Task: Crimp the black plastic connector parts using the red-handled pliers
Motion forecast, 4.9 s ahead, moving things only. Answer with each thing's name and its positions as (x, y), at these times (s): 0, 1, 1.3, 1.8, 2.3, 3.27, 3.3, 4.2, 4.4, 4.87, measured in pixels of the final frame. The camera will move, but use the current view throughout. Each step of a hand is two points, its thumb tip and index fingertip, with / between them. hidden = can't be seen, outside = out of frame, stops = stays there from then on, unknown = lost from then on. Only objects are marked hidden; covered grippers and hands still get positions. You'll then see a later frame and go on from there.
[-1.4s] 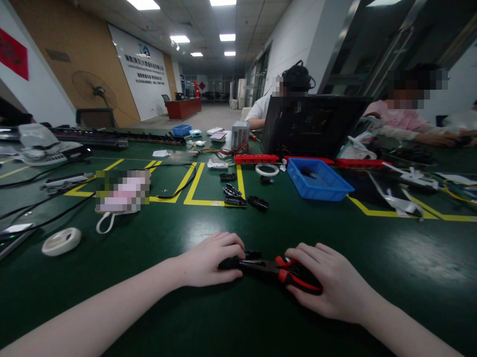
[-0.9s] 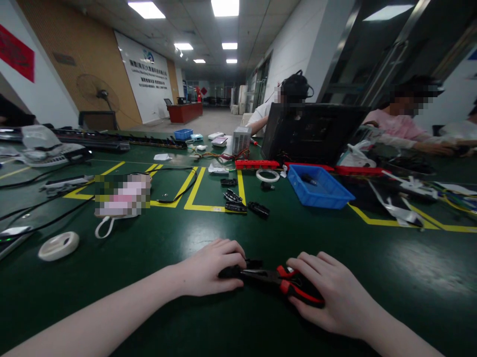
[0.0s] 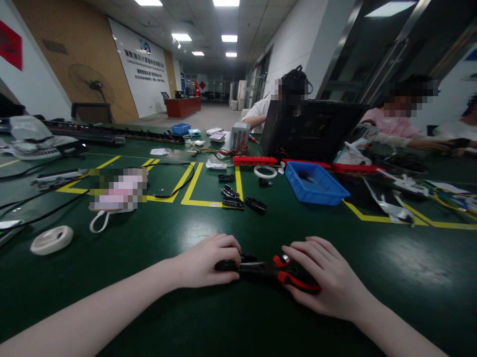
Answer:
right hand: (291, 277)/(282, 250) (288, 282)/(279, 254) (288, 282)/(279, 256) (287, 279)/(279, 255) (288, 280)/(281, 256) stops

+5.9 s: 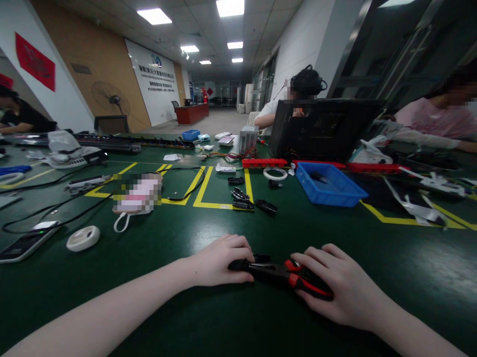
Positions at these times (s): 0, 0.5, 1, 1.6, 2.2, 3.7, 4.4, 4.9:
left hand: (250, 282)/(253, 267) (250, 280)/(252, 265) (250, 278)/(253, 266) (249, 279)/(252, 267) (249, 280)/(251, 269) (247, 269)/(260, 256) stops
right hand: (301, 285)/(289, 258) (298, 285)/(288, 261) (301, 285)/(289, 260) (305, 269)/(292, 246) (299, 278)/(289, 253) (295, 280)/(284, 256) stops

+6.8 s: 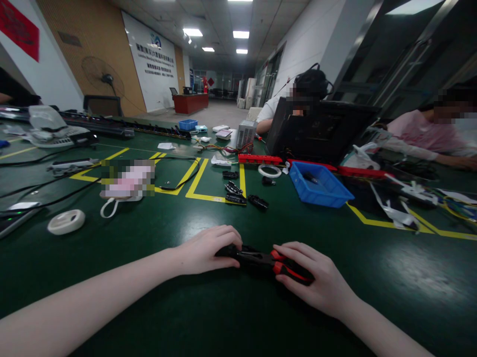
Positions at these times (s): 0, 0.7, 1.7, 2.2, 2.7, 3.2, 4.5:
left hand: (237, 264)/(240, 251) (237, 269)/(239, 256) (236, 271)/(238, 257) (236, 274)/(241, 259) (237, 273)/(240, 257) stops

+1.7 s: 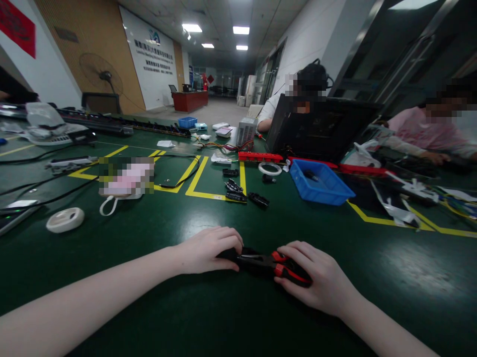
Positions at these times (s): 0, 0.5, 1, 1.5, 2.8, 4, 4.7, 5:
right hand: (281, 274)/(277, 253) (284, 273)/(279, 250) (282, 271)/(276, 248) (284, 270)/(276, 246) (283, 267)/(274, 248) (282, 270)/(277, 249) (284, 268)/(280, 245) (284, 264)/(280, 240)

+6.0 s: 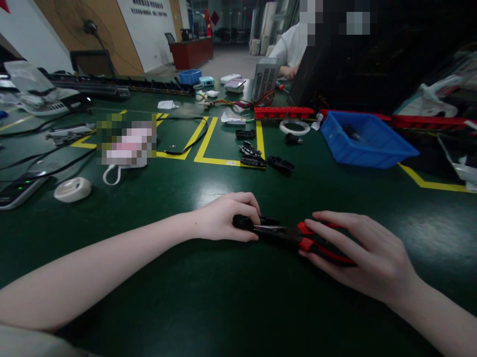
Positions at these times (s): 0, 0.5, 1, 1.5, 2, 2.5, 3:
right hand: (312, 242)/(306, 225) (310, 245)/(299, 222) (309, 243)/(295, 215) (309, 246)/(296, 216) (307, 245)/(297, 219) (305, 246)/(297, 219) (305, 250)/(298, 218)

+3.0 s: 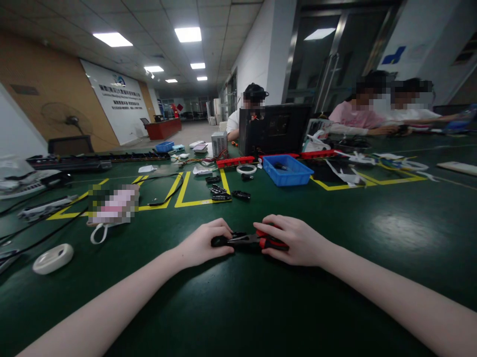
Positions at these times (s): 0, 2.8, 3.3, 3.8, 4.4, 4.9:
red-handled needle-nose pliers: (262, 240) (270, 234) (269, 232) (263, 232) (269, 230) (269, 230)
black plastic connector part: (227, 240) (235, 255) (235, 255) (235, 255) (223, 253) (220, 249)
right hand: (265, 249)/(255, 226) (274, 242)/(264, 223) (273, 240)/(263, 223) (267, 242)/(258, 224) (235, 259)/(227, 251) (230, 254)/(226, 257)

